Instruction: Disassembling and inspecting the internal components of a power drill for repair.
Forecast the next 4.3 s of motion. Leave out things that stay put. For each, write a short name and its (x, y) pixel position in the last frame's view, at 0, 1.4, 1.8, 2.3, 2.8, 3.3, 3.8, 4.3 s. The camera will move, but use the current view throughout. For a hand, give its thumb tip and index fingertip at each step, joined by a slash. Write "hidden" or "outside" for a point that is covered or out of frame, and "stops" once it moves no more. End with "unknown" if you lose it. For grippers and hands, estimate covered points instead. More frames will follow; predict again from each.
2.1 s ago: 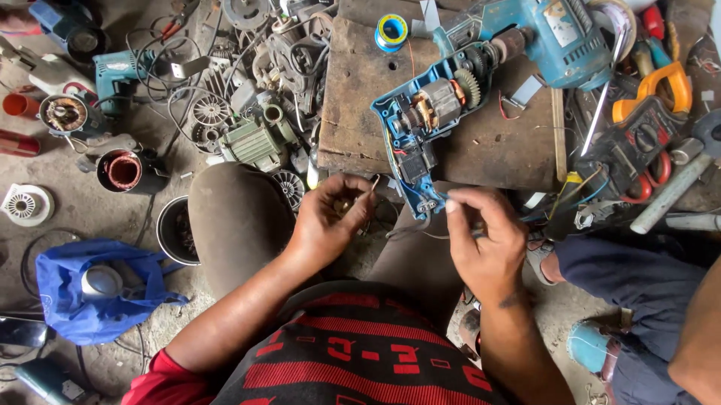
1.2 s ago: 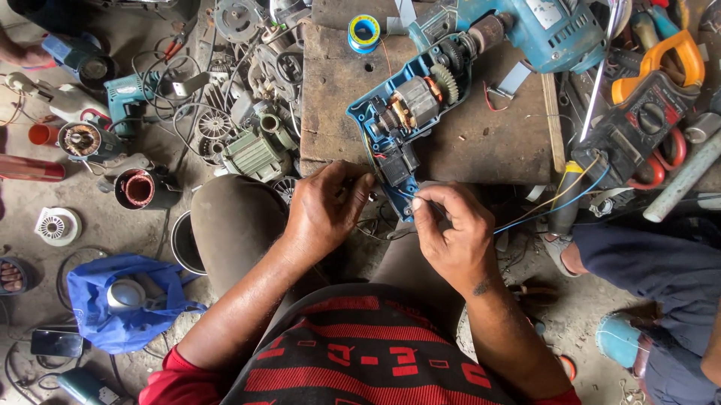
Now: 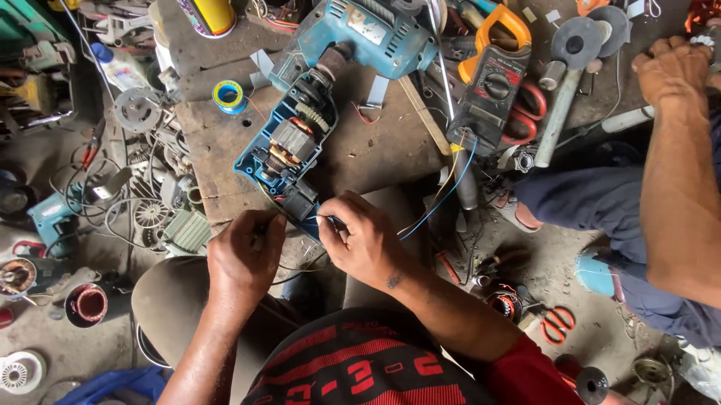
blue test lead wire: (439, 202) (409, 201) (414, 201) (422, 210) (408, 202) (429, 204) (396, 204) (372, 210)
yellow test lead wire: (430, 208) (409, 208) (419, 203) (429, 207) (414, 207) (429, 208) (397, 206) (364, 225)
left hand: (284, 221)/(277, 222) (266, 217)/(263, 222) (272, 218)/(265, 222) (280, 215)/(273, 220) (273, 217)/(266, 220) (282, 216)/(274, 219) (262, 226)/(258, 225) (271, 258)/(272, 254)
right hand: (322, 216)/(319, 218) (311, 214)/(308, 216) (312, 216)/(310, 215) (320, 215)/(318, 213) (306, 216)/(302, 219) (312, 219)/(309, 218) (298, 212)/(295, 209) (280, 291)/(279, 272)

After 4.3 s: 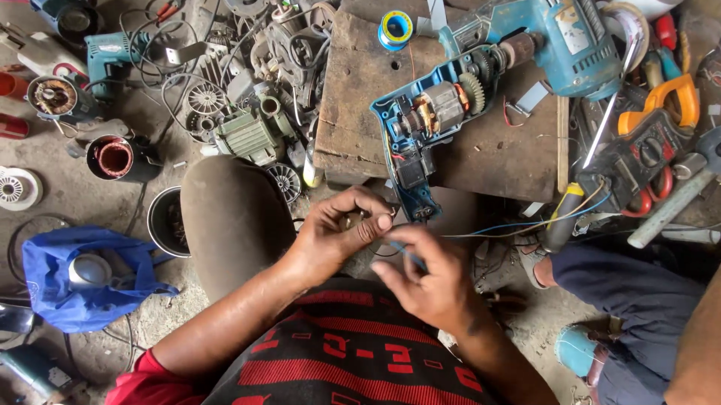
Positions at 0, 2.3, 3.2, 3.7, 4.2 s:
blue test lead wire: (524, 224) hidden (531, 235) stops
yellow test lead wire: (507, 234) hidden (519, 222) stops
left hand: (387, 219)/(387, 215) (308, 107)/(309, 101) (389, 175)/(385, 175) (386, 167)/(381, 173) (385, 148)/(372, 153)

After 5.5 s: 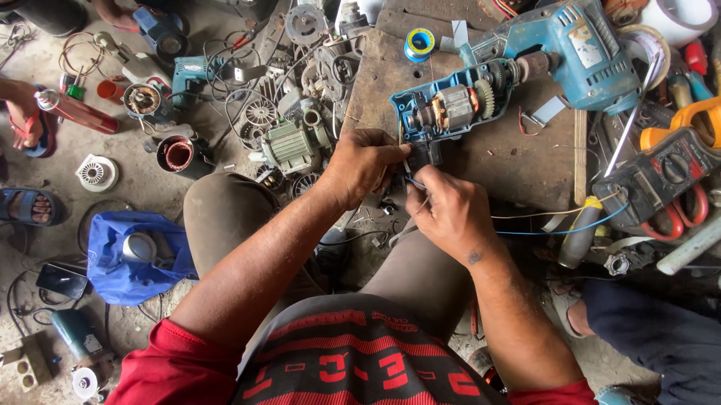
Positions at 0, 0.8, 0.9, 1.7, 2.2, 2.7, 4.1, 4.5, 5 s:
white power plug with cord: hidden (340, 189) (345, 215) (373, 237) (366, 228) (376, 217) (414, 223) (423, 216) (428, 221)
blue test lead wire: (552, 233) (578, 224) (576, 229) (528, 248) (535, 230) (556, 216) (600, 238) (564, 226) (568, 229)
yellow test lead wire: (536, 215) (555, 219) (549, 224) (497, 230) (499, 221) (543, 204) (571, 233) (554, 222) (564, 226)
left hand: (409, 149)/(404, 155) (356, 196)/(351, 171) (356, 196)/(356, 186) (386, 245)/(386, 234) (378, 226)/(376, 232) (410, 222)/(402, 224) (424, 231)/(425, 234) (444, 221)/(439, 220) (439, 239)/(434, 233)
right hand: (409, 187)/(419, 190) (500, 221)/(479, 211) (496, 230)/(473, 217) (400, 260)/(397, 269) (420, 248)/(405, 242) (445, 186)/(438, 169) (486, 198)/(480, 201) (453, 203)/(448, 197) (456, 198)/(452, 189)

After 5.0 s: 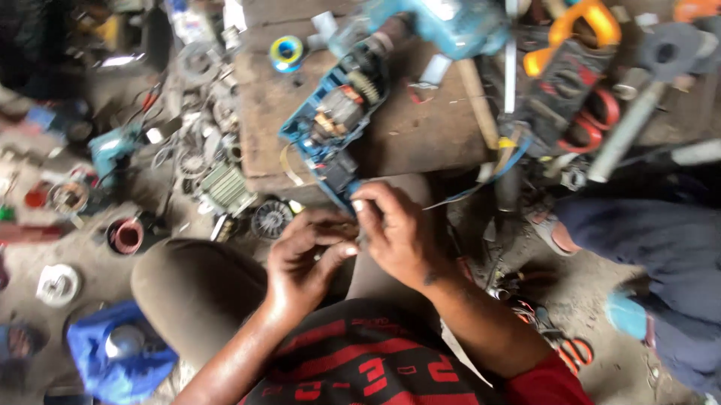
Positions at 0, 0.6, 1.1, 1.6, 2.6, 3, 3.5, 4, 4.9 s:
white power plug with cord: (341, 234) (339, 227) (336, 224) (328, 223) (315, 240) (317, 238) (327, 243) (332, 235) (158, 299)
blue test lead wire: (473, 192) (471, 196) (473, 195) (474, 197) (481, 190) (494, 184) (473, 200) (474, 198) hidden
yellow test lead wire: (467, 191) (475, 191) (468, 195) (465, 199) (452, 198) (479, 179) (463, 196) (463, 193) hidden
left hand: (357, 248)/(352, 243) (348, 237)/(348, 238) (344, 239)/(341, 238) (333, 231)/(331, 235) (320, 247)/(318, 227) (327, 244)/(324, 234) (330, 248)/(333, 241) (325, 236)/(333, 233) (133, 310)/(143, 288)
right hand: (362, 200)/(356, 193) (385, 198)/(379, 193) (395, 196)/(389, 195) (391, 190)/(385, 194) (344, 252)/(338, 256) (367, 188)/(361, 168) (369, 180)/(366, 180) (390, 179)/(379, 172) (247, 319)/(239, 282)

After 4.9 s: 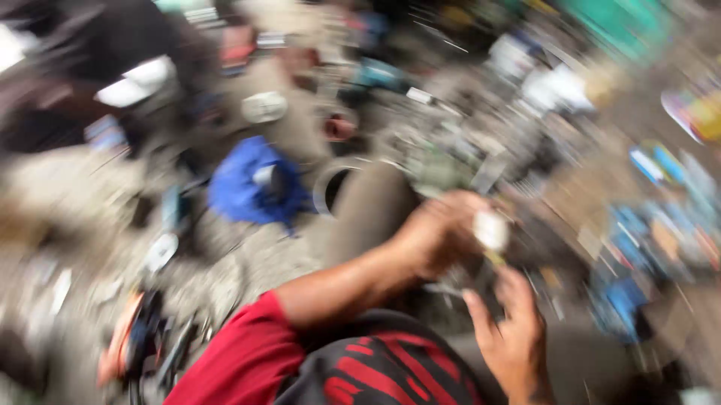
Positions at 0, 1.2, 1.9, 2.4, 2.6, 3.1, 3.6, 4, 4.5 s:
white power plug with cord: (490, 230) (493, 235) (481, 277) (465, 306) (487, 318) (510, 287) (440, 236) (438, 238) (374, 231)
long screwdriver with grey and yellow handle: outside outside outside outside outside outside outside outside (544, 393)
left hand: (476, 218)/(484, 212) (473, 225)/(508, 216) (483, 256)/(505, 251) (468, 285)/(483, 292) (482, 303)/(498, 308) (519, 270)/(521, 280) (441, 216)/(449, 233) (439, 213)/(446, 234) (369, 202)/(384, 229)
right hand: (481, 295)/(500, 270) (490, 277)/(473, 276) (480, 316)/(485, 315) (470, 348)/(477, 345) (522, 390)/(528, 379) outside outside outside outside/(565, 400)

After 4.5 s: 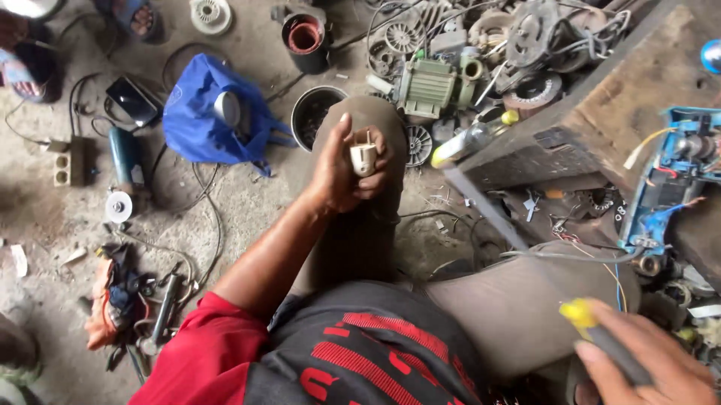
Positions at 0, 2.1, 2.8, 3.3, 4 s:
white power plug with cord: (363, 158) (377, 148) (370, 152) (381, 152) (368, 156)
long screwdriver with grey and yellow handle: (569, 306) (526, 226) hidden hidden (530, 191)
left hand: (349, 117)/(375, 153) (367, 130)/(380, 145) (364, 128)/(371, 149) (370, 127)/(385, 138) (358, 129)/(374, 146)
right hand: (592, 351)/(593, 311) (551, 247)/(536, 217) unknown

